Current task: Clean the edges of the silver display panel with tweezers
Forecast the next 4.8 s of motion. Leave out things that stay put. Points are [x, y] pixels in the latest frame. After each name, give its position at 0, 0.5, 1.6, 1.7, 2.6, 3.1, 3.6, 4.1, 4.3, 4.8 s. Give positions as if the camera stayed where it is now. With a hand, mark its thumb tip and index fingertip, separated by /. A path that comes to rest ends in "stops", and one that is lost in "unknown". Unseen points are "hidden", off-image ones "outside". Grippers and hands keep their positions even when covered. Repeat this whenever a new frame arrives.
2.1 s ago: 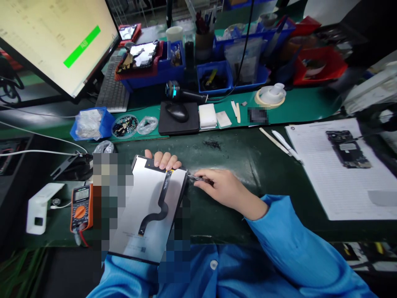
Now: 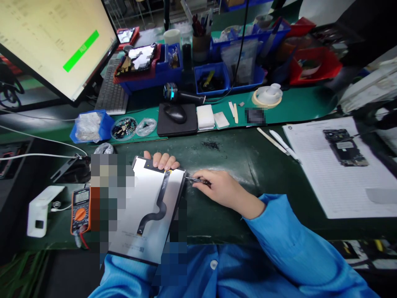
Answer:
left hand: [141, 151]/[157, 167] [142, 150]/[156, 167] [145, 151]/[155, 169] [145, 151]/[155, 169] [140, 149]/[153, 169] [143, 147]/[152, 168] [157, 149]/[167, 148] unknown

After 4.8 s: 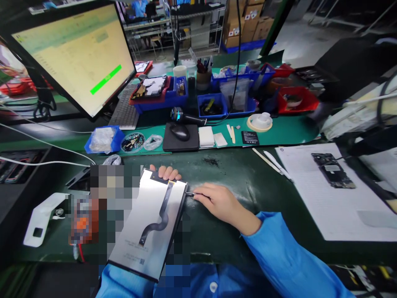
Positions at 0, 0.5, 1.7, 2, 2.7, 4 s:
left hand: [161, 164]/[168, 160] [151, 164]/[163, 177] stops

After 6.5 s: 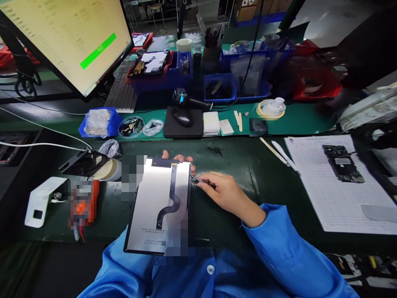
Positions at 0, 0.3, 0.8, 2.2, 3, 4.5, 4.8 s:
metal tweezers: [203, 180] [204, 181] [203, 183] [202, 183] [203, 183] [202, 204] [200, 212]
right hand: [200, 183]/[196, 183] [200, 182]/[196, 182] [199, 184]/[196, 184] [199, 184]/[195, 183] [199, 185]/[195, 184] [198, 204]/[194, 207] [198, 213]/[193, 216]

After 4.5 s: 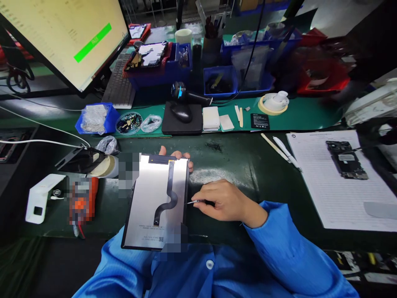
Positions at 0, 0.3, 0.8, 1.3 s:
metal tweezers: [200, 201] [198, 209] [204, 207] [201, 184]
left hand: [161, 147]/[179, 159] [158, 147]/[176, 158] [154, 148]/[172, 153] [164, 147]/[177, 158]
right hand: [196, 201]/[193, 204] [196, 210]/[191, 214] [197, 209]/[194, 211] [195, 189]/[195, 185]

